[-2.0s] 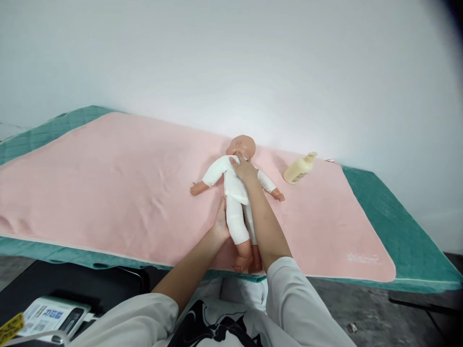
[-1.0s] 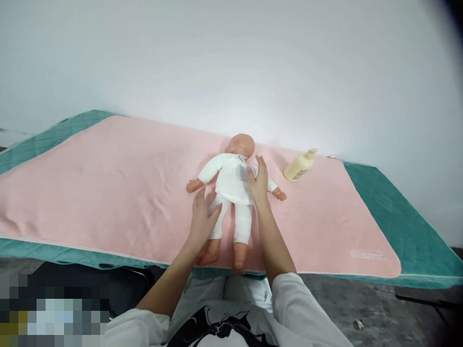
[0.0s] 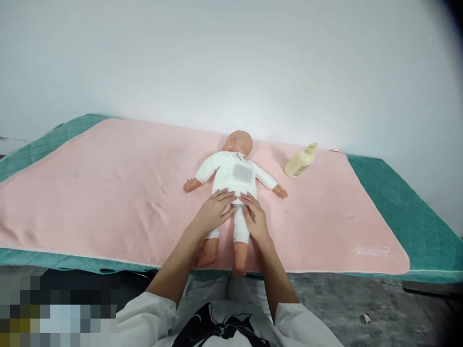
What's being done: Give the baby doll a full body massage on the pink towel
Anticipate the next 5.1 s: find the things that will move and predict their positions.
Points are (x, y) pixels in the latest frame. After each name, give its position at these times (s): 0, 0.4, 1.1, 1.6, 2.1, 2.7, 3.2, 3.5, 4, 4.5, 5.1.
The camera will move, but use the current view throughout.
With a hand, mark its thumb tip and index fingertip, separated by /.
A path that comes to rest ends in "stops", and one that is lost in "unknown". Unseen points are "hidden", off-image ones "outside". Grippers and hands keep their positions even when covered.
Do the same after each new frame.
left hand: (234, 208)/(239, 199) (240, 193)/(238, 195) (235, 189)/(238, 190) (232, 185)/(236, 184) (233, 185)/(236, 186) (238, 177)/(242, 178) (234, 181)/(239, 178) (234, 179)/(240, 176) (237, 174)/(239, 169) (234, 169)/(237, 165) (238, 172)/(240, 168)
right hand: (245, 207)/(238, 198) (249, 195)/(238, 191) (247, 191)/(237, 191) (249, 192)/(242, 185) (248, 190)/(241, 186) (247, 170)/(241, 170) (245, 183)/(238, 176) (247, 180)/(240, 174) (245, 176)/(240, 169) (244, 174)/(240, 167) (242, 174)/(238, 167)

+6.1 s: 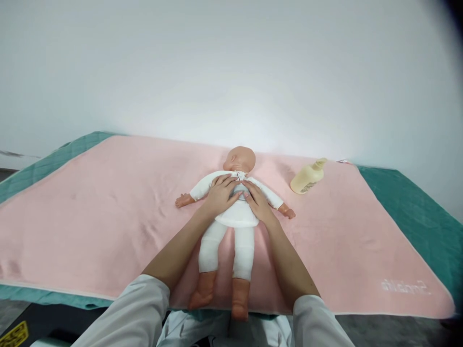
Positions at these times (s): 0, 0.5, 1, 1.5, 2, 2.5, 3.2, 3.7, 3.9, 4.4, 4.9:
left hand: (240, 192)/(242, 182) (242, 206)/(239, 208) (241, 223)/(232, 223) (241, 223)/(236, 222) (241, 221)/(237, 217) (236, 207)/(236, 211) (236, 206)/(237, 210) (234, 202)/(241, 200) (235, 202)/(241, 201) (235, 197)/(241, 193) (237, 197)/(241, 193)
right hand: (245, 193)/(240, 182) (257, 205)/(247, 206) (247, 220)/(247, 227) (248, 214)/(242, 221) (248, 213)/(244, 220) (249, 208)/(241, 210) (247, 206)/(241, 210) (248, 203)/(240, 200) (248, 202)/(240, 200) (247, 199)/(241, 196) (247, 198)/(239, 195)

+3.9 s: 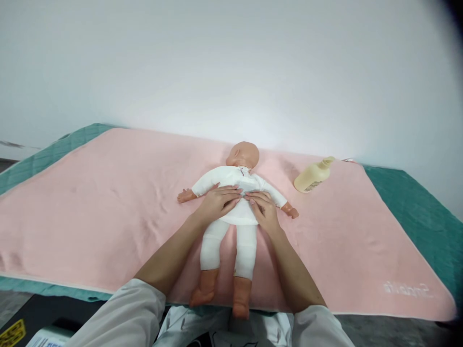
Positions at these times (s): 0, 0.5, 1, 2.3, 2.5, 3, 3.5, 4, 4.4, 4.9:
left hand: (238, 200)/(244, 199) (239, 195)/(244, 190) (241, 195)/(244, 190) (241, 190)/(244, 181) (242, 191)/(243, 180) (243, 192)/(244, 182) (236, 199)/(233, 207) (242, 211)/(228, 220) (243, 211)/(230, 219) (242, 208)/(235, 215)
right hand: (251, 200)/(244, 198) (251, 197)/(244, 193) (250, 196)/(243, 193) (250, 193)/(244, 181) (248, 193)/(243, 181) (248, 192)/(242, 182) (259, 205)/(251, 201) (249, 217)/(251, 226) (250, 214)/(247, 223) (246, 212)/(242, 216)

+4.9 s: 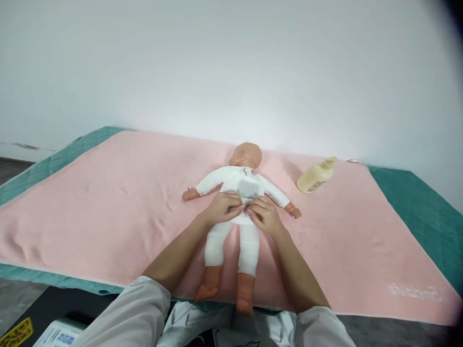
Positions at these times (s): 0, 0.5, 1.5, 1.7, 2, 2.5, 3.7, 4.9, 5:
left hand: (245, 207)/(238, 214) (245, 203)/(239, 213) (238, 193)/(240, 201) (235, 190)/(241, 193) (238, 195)/(244, 195) (235, 189)/(243, 190) (241, 192)/(246, 184) (243, 195)/(247, 183) (244, 195)/(247, 183)
right hand: (249, 211)/(245, 215) (252, 207)/(246, 208) (253, 204)/(245, 203) (252, 205)/(244, 197) (253, 202)/(245, 194) (256, 198)/(249, 188) (252, 191)/(247, 182) (248, 193)/(245, 181) (248, 193)/(245, 181)

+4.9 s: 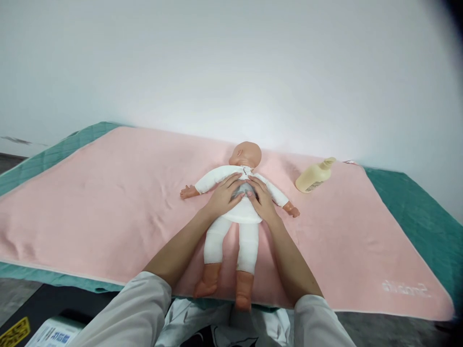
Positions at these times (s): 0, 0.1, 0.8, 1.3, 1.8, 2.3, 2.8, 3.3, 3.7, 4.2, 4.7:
left hand: (243, 194)/(247, 182) (244, 194)/(247, 182) (245, 195)/(248, 183) (238, 195)/(243, 195) (243, 210)/(241, 216) (243, 209)/(244, 212) (239, 200)/(240, 207) (241, 200)/(240, 207) (239, 198)/(243, 203) (242, 200)/(244, 203) (237, 192)/(243, 194)
right hand: (248, 192)/(245, 180) (248, 192)/(245, 180) (248, 191)/(245, 181) (259, 196)/(251, 192) (249, 214)/(249, 222) (251, 211)/(249, 218) (252, 207)/(245, 210) (251, 206)/(245, 211) (257, 204)/(247, 205) (251, 202)/(244, 204) (256, 200)/(247, 199)

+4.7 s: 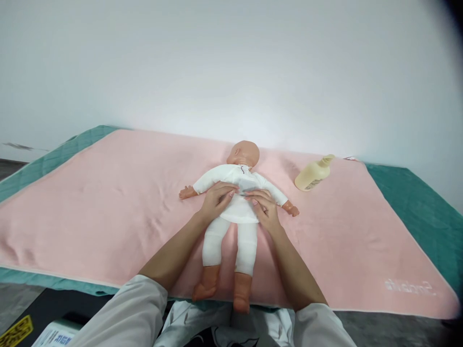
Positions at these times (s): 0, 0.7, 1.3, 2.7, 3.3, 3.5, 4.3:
left hand: (234, 193)/(240, 194) (237, 193)/(243, 191) (239, 194)/(242, 184) stops
right hand: (253, 200)/(245, 199) (250, 198)/(243, 193) (250, 199)/(246, 185) (246, 195)/(243, 183) (246, 193)/(244, 178) (246, 192)/(245, 178) (251, 192)/(252, 178)

